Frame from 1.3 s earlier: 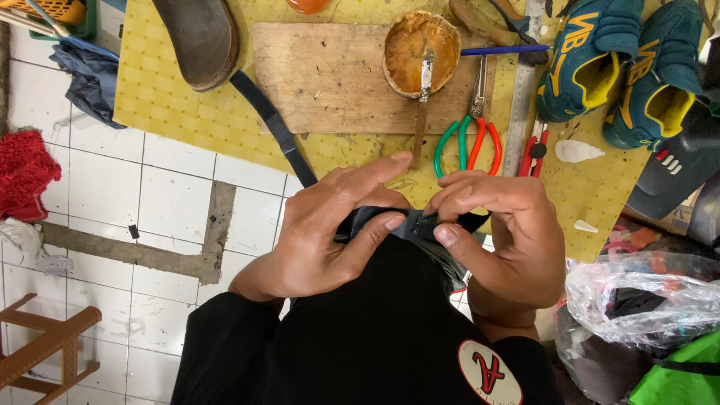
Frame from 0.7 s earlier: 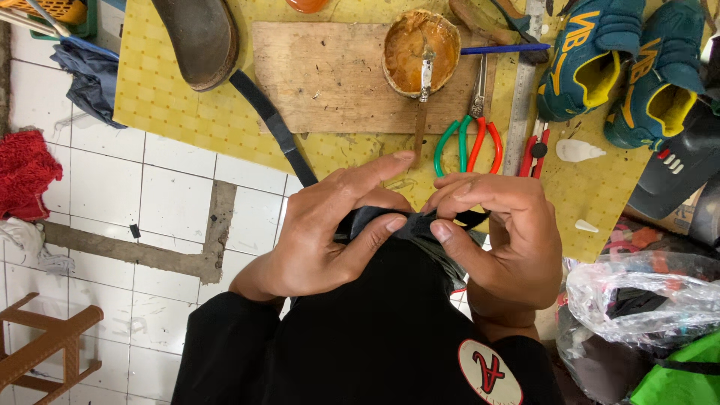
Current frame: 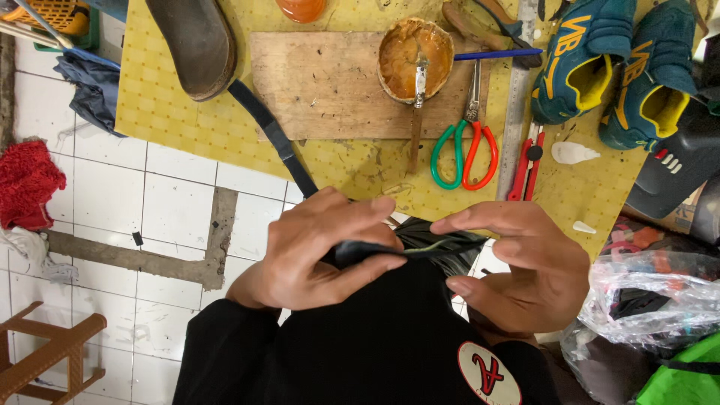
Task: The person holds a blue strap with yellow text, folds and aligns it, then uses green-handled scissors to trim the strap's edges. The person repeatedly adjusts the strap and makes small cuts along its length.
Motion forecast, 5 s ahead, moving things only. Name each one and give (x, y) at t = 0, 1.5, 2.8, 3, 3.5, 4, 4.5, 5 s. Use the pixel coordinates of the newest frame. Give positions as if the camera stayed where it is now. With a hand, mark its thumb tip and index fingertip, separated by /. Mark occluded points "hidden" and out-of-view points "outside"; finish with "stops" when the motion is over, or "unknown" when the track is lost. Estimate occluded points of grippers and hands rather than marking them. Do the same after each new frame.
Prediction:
blue strap with yellow text: (407, 251) (394, 292) (402, 288) (408, 285) (415, 278) (420, 247) (414, 220) (421, 247)
left hand: (408, 261)/(386, 202) (326, 340)/(365, 358) (332, 326)/(366, 344) (364, 305)/(365, 339) (390, 290)/(382, 308) (400, 254)/(395, 237) (398, 229)/(387, 183) (412, 227)/(437, 218)
right hand: (452, 277)/(502, 248) (461, 275)/(458, 269) (428, 298)/(434, 280) (448, 285)/(440, 287) (426, 290)/(441, 269) (426, 275)/(432, 218) (516, 201)/(518, 119) (467, 208)/(457, 203)

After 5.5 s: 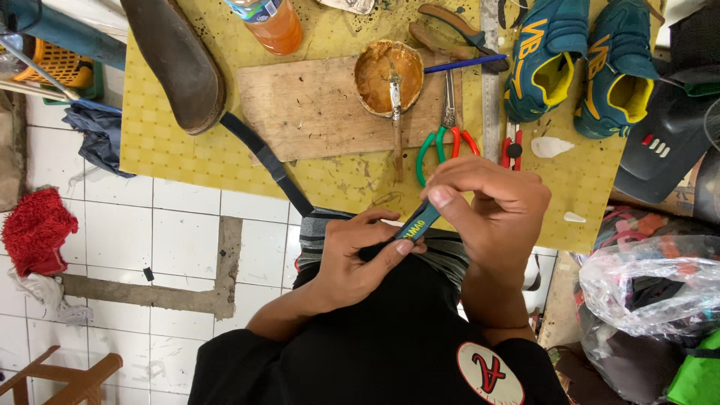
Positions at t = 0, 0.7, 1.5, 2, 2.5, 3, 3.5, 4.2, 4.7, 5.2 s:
blue strap with yellow text: (412, 230) (406, 215) (407, 223) (411, 222) (408, 220) (434, 220) (439, 219) (419, 190) (406, 195) (386, 185)
left hand: (418, 241)/(418, 244) (409, 233)/(407, 247) (406, 242)/(418, 250) (410, 241)/(420, 247) (412, 231)/(411, 221) (428, 229)/(422, 231) (428, 234)/(419, 237) (412, 210)/(407, 214) (404, 207)/(399, 214) (377, 176)/(379, 174)
right hand: (426, 189)/(430, 195) (401, 221)/(425, 152) (411, 205)/(442, 138) (418, 188)/(474, 129) (408, 205)/(414, 190) (451, 192)/(467, 190) (466, 170)/(488, 155) (417, 212)/(464, 166) (417, 212)/(458, 165) (394, 204)/(434, 168)

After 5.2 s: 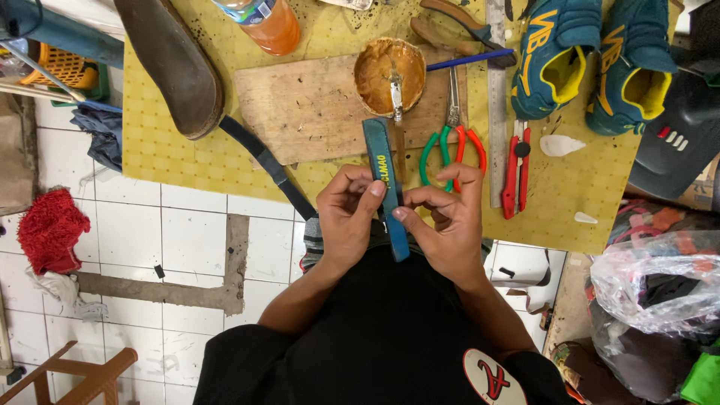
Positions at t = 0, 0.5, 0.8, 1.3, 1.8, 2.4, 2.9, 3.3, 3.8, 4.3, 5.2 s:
blue strap with yellow text: (387, 190) (374, 186) (367, 185) (352, 185) (359, 187) (355, 184) (369, 198) (370, 200) (376, 211) (387, 222) (377, 275)
scissors with green and orange handles: (453, 132) (453, 132) (448, 131) (438, 227) (409, 274) (408, 266) (414, 278) (414, 275) (417, 279) (422, 284) (475, 212)
left hand: (378, 181)/(381, 179) (372, 199)/(378, 184) (381, 209)/(367, 168) (376, 215)/(356, 165) (378, 214)/(369, 168) (376, 215)/(364, 170) (387, 226)/(378, 172) (391, 231)/(381, 175) (394, 241)/(383, 179) (401, 249)/(395, 190) (381, 247)/(406, 179)
right hand: (396, 210)/(437, 172) (443, 159)/(457, 139) (443, 167)/(463, 123) (429, 269)/(462, 187) (412, 318)/(396, 252) (400, 295)/(396, 247) (413, 305)/(398, 252) (406, 304)/(402, 244) (408, 295)/(399, 264) (410, 279)/(405, 258) (430, 247)/(460, 200)

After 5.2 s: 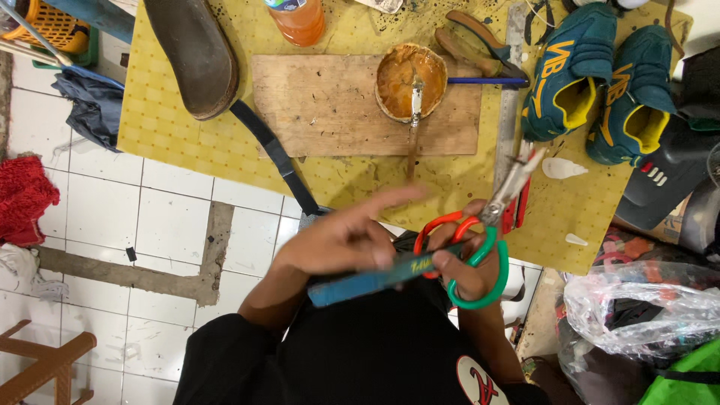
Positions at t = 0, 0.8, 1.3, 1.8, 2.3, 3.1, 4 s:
blue strap with yellow text: (382, 278) (377, 174) (377, 175) (371, 171) (368, 171) (369, 173) (379, 184)
scissors with green and orange handles: (486, 225) (428, 239) (412, 269) (413, 273) (410, 270) (410, 270) (416, 275)
left hand: (394, 250)/(425, 185) (390, 203)/(390, 182) (391, 218)/(389, 159) (391, 218)/(388, 160) (386, 220)/(383, 163) (389, 219)/(384, 166) (393, 224)/(386, 164)
right hand: (433, 255)/(467, 211) (405, 277)/(413, 217) (405, 322)/(388, 251) (412, 322)/(387, 258) (402, 306)/(395, 263) (395, 293)/(395, 265) (400, 296)/(395, 258)

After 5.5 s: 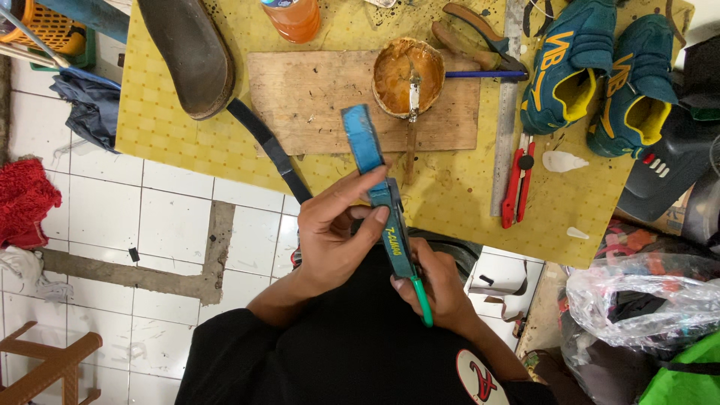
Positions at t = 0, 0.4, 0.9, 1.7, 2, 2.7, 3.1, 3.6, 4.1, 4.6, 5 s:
blue strap with yellow text: (379, 192) (385, 200) (396, 219) (398, 217) (403, 224) (409, 202) (418, 209) (423, 204) (424, 201) (420, 205) (420, 216)
scissors with green and orange handles: (416, 278) (419, 280) (422, 280) (423, 277) (425, 279) (469, 214) (468, 220) (468, 216) (471, 213) (464, 217) (473, 218)
left hand: (390, 211)/(383, 169) (395, 221)/(390, 175) (404, 232)/(401, 190) (404, 232)/(398, 185) (406, 236)/(402, 190) (413, 245)/(417, 201) (400, 229)/(394, 181) (404, 226)/(405, 188) (405, 223)/(400, 184) (405, 222)/(395, 179) (408, 229)/(400, 189)
right hand: (396, 277)/(393, 254) (401, 281)/(394, 258) (404, 281)/(397, 251) (402, 275)/(397, 250) (411, 274)/(402, 251) (415, 232)/(441, 202) (412, 238)/(439, 210) (415, 236)/(443, 211) (418, 231)/(446, 207) (416, 233)/(439, 207) (419, 235)/(449, 207)

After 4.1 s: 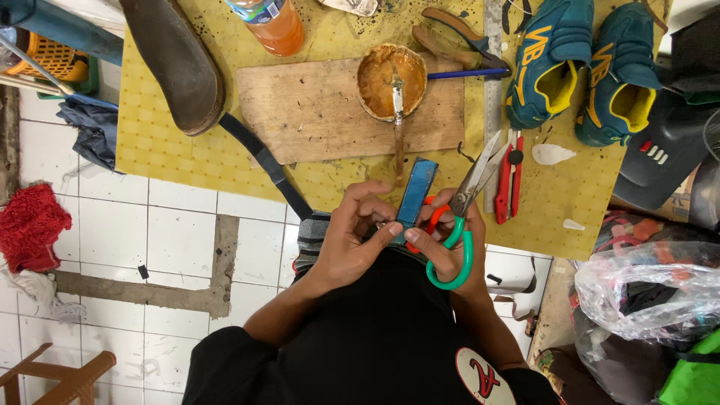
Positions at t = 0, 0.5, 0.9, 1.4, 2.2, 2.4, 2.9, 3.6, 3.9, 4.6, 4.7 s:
blue strap with yellow text: (413, 200) (408, 204) (409, 215) (404, 224) (402, 233) (395, 237) (396, 243) (399, 242) (404, 231) (405, 239) (402, 239)
scissors with green and orange handles: (460, 209) (453, 213) (462, 214) (457, 214) (469, 211) (464, 208) (474, 215) (471, 217) (479, 213) (477, 196) (475, 194)
left hand: (394, 223)/(387, 185) (394, 222)/(381, 180) (397, 228)/(387, 189) (395, 232)/(384, 197) (399, 238)/(397, 214) (392, 232)/(391, 224) (393, 233)/(392, 233) (397, 234)/(396, 231) (403, 235)/(397, 225) (401, 227)/(399, 233) (401, 226)/(396, 234)
right hand: (410, 230)/(435, 204) (407, 232)/(428, 205) (410, 234)/(438, 204) (406, 244)/(436, 207) (411, 231)/(450, 190) (405, 235)/(443, 189) (410, 234)/(459, 189) (406, 238)/(458, 195) (413, 229)/(464, 194) (418, 212)/(423, 192) (417, 217)/(460, 177)

